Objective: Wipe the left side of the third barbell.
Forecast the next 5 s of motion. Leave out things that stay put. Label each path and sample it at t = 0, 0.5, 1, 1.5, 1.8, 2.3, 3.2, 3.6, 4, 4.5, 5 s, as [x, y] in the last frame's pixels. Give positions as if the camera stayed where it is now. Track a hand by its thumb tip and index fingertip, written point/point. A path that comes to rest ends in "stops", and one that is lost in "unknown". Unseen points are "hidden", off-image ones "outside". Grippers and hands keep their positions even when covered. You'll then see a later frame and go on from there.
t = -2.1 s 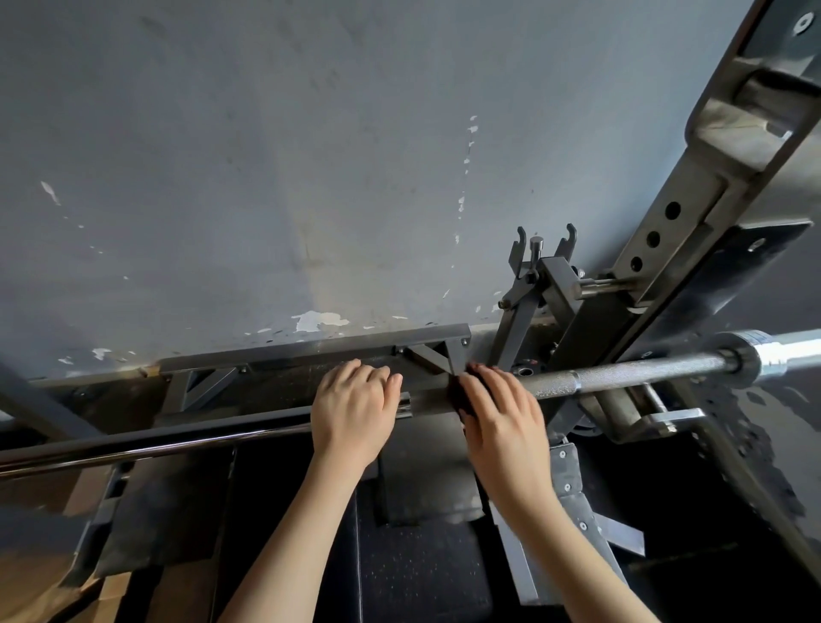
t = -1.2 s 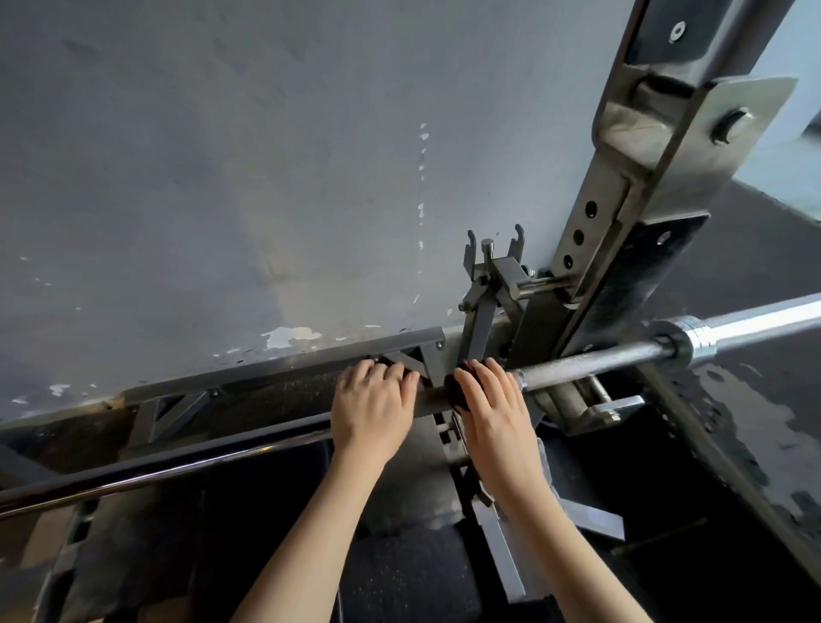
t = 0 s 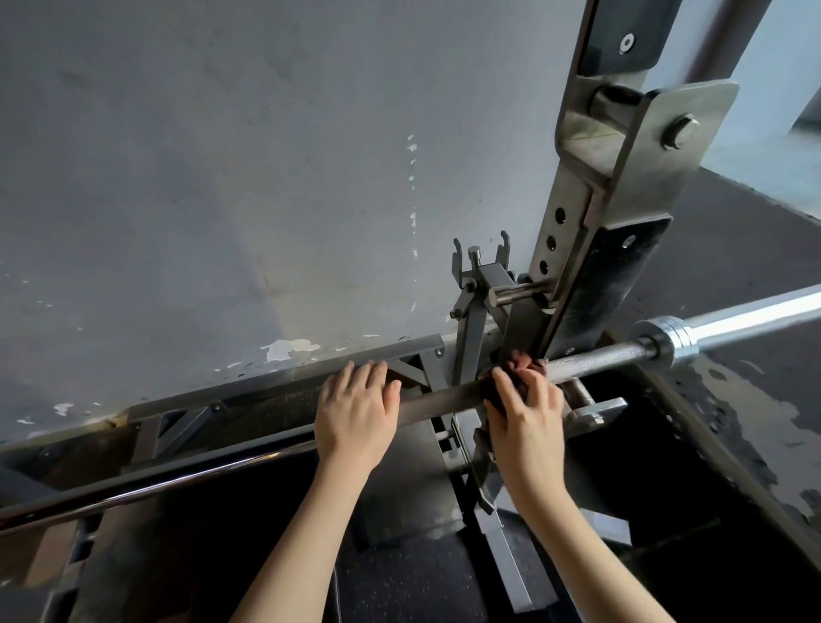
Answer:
dark red cloth: [508, 379] [515, 377] [529, 379] [555, 376] [551, 377] [569, 363] [602, 354] [624, 347] [630, 344] [615, 345] [593, 357]
left hand: [391, 382]/[378, 376] [388, 382]/[377, 379] [462, 368]/[444, 350] [459, 370]/[436, 377] [455, 369]/[433, 387] [458, 369]/[434, 385] [455, 370]/[433, 387] [454, 370]/[433, 386] [455, 370]/[432, 388] stops
right hand: [494, 409]/[501, 375] [493, 405]/[506, 379] [507, 397]/[528, 369] [544, 372]/[569, 360] [542, 384]/[560, 372] [566, 367]/[585, 357] [603, 364]/[612, 345] [628, 355]/[633, 344] [630, 348]/[636, 341] [597, 350]/[614, 339] [581, 379]/[591, 357]

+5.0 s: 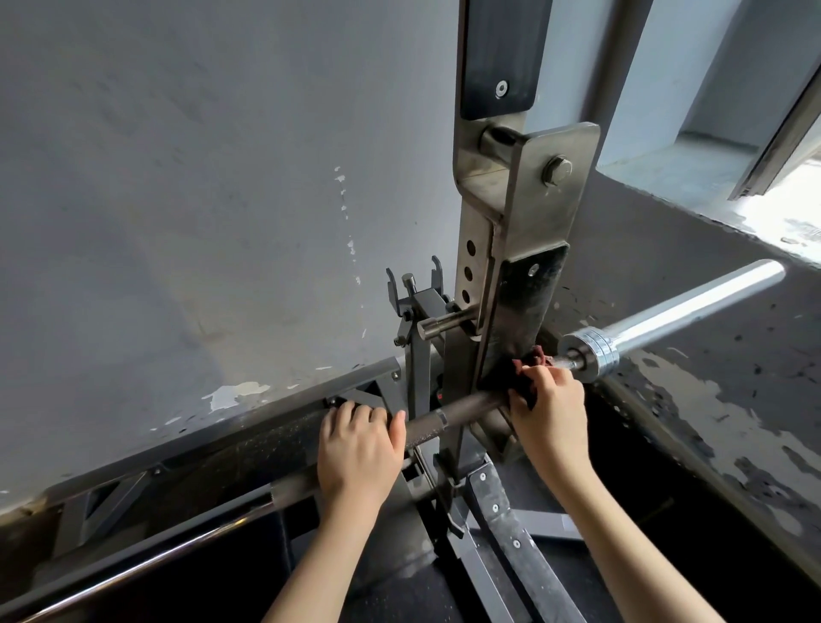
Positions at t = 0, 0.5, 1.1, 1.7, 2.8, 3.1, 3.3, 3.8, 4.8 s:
dark red cloth: [526, 376] [516, 379] [490, 386] [453, 397] [420, 417] [430, 412] [389, 434] [382, 433] [286, 483]
left hand: [393, 411]/[373, 435] [393, 411]/[373, 436] [393, 413]/[374, 438] [392, 413]/[379, 426] [325, 438]/[314, 447] [323, 438]/[314, 449] [320, 440]/[317, 450] [262, 463]/[264, 478] [230, 468]/[235, 475]
right hand: [518, 399]/[525, 376] [515, 410]/[513, 383] [480, 415]/[482, 388] [450, 429]/[449, 401] [407, 432]/[410, 418] [430, 426]/[431, 408] [388, 449]/[387, 430] [370, 453]/[376, 431] [290, 505]/[284, 473]

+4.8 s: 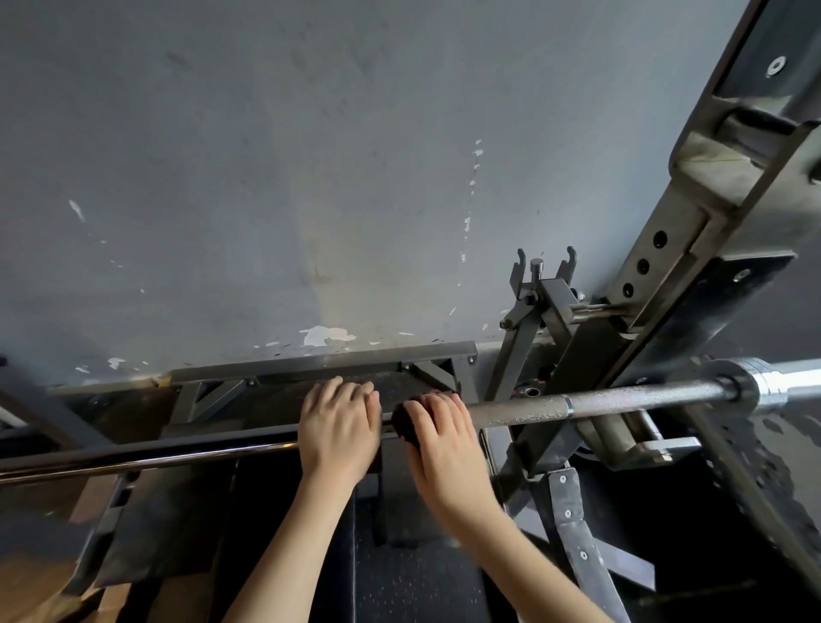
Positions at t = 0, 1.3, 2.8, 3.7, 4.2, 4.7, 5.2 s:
dark red cloth: [412, 417] [510, 407] [572, 396] [613, 393] [624, 389] [627, 384] [656, 384]
left hand: [367, 389]/[362, 397] [370, 389]/[365, 390] [446, 395]/[429, 390] [514, 395]/[492, 392] [512, 392]/[489, 394] [525, 398]/[496, 392] [562, 403]/[527, 398]
right hand: [413, 437]/[411, 408] [511, 421]/[508, 400] [569, 407]/[571, 392] [608, 401]/[638, 379] [619, 402]/[653, 389] [620, 396]/[655, 381] [676, 403]/[671, 394]

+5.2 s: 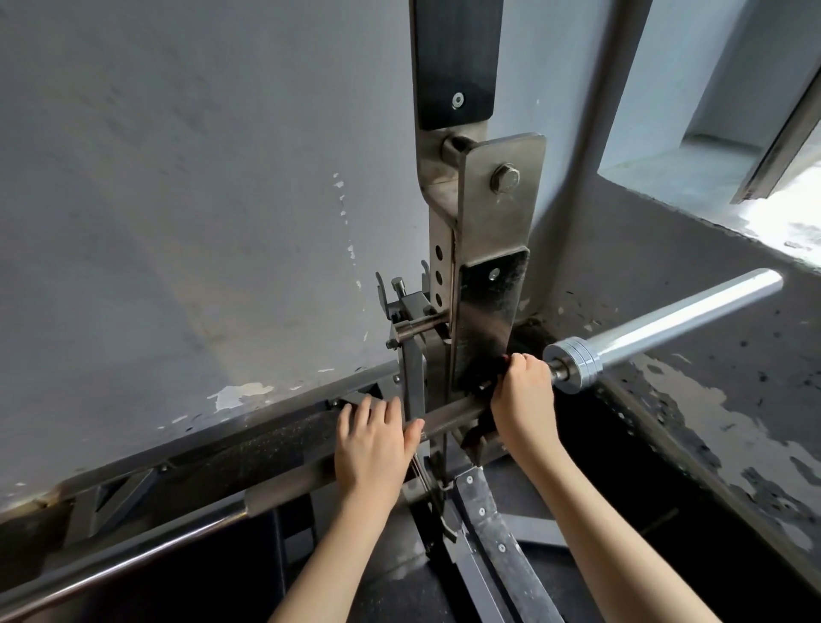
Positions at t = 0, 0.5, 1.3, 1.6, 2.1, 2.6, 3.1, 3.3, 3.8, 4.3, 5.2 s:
dark red cloth: [498, 375] [532, 364] [548, 362] [575, 360] [571, 357] [621, 415] [740, 572] [776, 560] [798, 443] [761, 402] [565, 354]
left hand: [412, 418]/[390, 420] [407, 411]/[388, 417] [440, 430]/[414, 413] [450, 430]/[420, 418] [528, 433]/[497, 401] [526, 435]/[512, 389] [576, 558]/[559, 497] [594, 546]/[573, 486] [638, 472]/[598, 437] [626, 434]/[592, 397] [559, 401]/[522, 383]
right hand: [516, 388]/[510, 381] [537, 379]/[541, 359] [548, 362]/[541, 357] [574, 363]/[580, 349] [569, 368]/[573, 353] [608, 419]/[611, 400] [717, 550]/[756, 521] [750, 537]/[782, 503] [782, 438]/[782, 405] [755, 400]/[746, 377] [566, 353]/[550, 347]

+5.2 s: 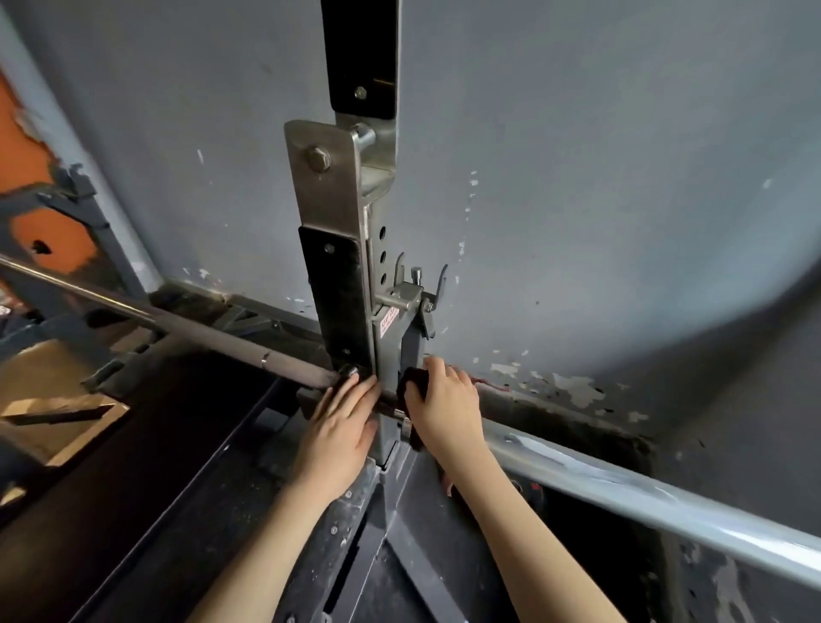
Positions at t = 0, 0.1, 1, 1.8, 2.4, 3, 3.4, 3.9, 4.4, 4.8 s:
dark red cloth: [421, 389] [428, 396] [407, 400] [419, 390] [428, 415] [421, 417] [431, 397] [425, 387] [427, 374] [416, 378]
left hand: [372, 413]/[377, 386] [375, 412]/[378, 387] [370, 424]/[377, 388] [375, 423]/[377, 387] [376, 416]/[378, 387] [388, 405]/[394, 385] [386, 418]/[390, 377] [375, 415]/[371, 372] [379, 419]/[373, 378] [381, 410]/[377, 374]
right hand: [411, 384]/[422, 378] [415, 406]/[431, 394] [403, 400]/[407, 391] [413, 371]/[424, 373] [415, 436]/[421, 403] [409, 430]/[418, 399] [431, 398]/[434, 378] [420, 393]/[428, 376] [425, 371]/[434, 364] [413, 386]/[421, 374]

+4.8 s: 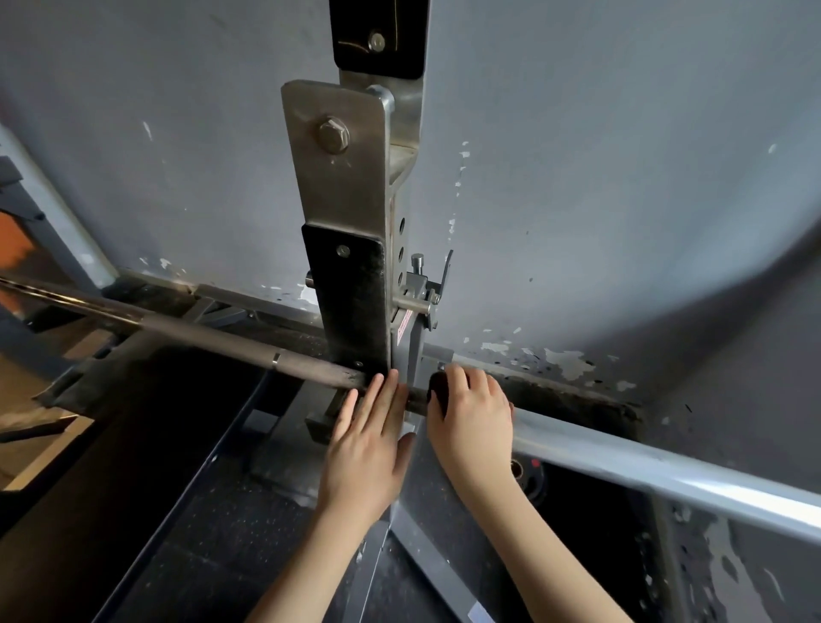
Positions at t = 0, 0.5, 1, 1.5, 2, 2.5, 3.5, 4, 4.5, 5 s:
dark red cloth: [443, 390] [451, 409] [476, 409] [460, 397] [502, 433] [518, 431] [530, 440] [527, 440] [557, 451] [577, 449]
left hand: [406, 430]/[395, 386] [405, 423]/[396, 378] [412, 426]/[395, 382] [448, 426]/[429, 388] [452, 439]/[437, 390] [450, 434]/[457, 396] [466, 423]/[475, 401] [465, 423]/[472, 402] [500, 415]/[490, 402] [497, 417]/[488, 407]
right hand: [440, 400]/[448, 386] [448, 425]/[456, 392] [475, 405]/[478, 397] [444, 384]/[456, 384] [499, 434]/[508, 431] [483, 427]/[489, 422] [537, 436]/[541, 427] [493, 443]/[501, 416] [561, 460]/[559, 434] [581, 455]/[576, 438]

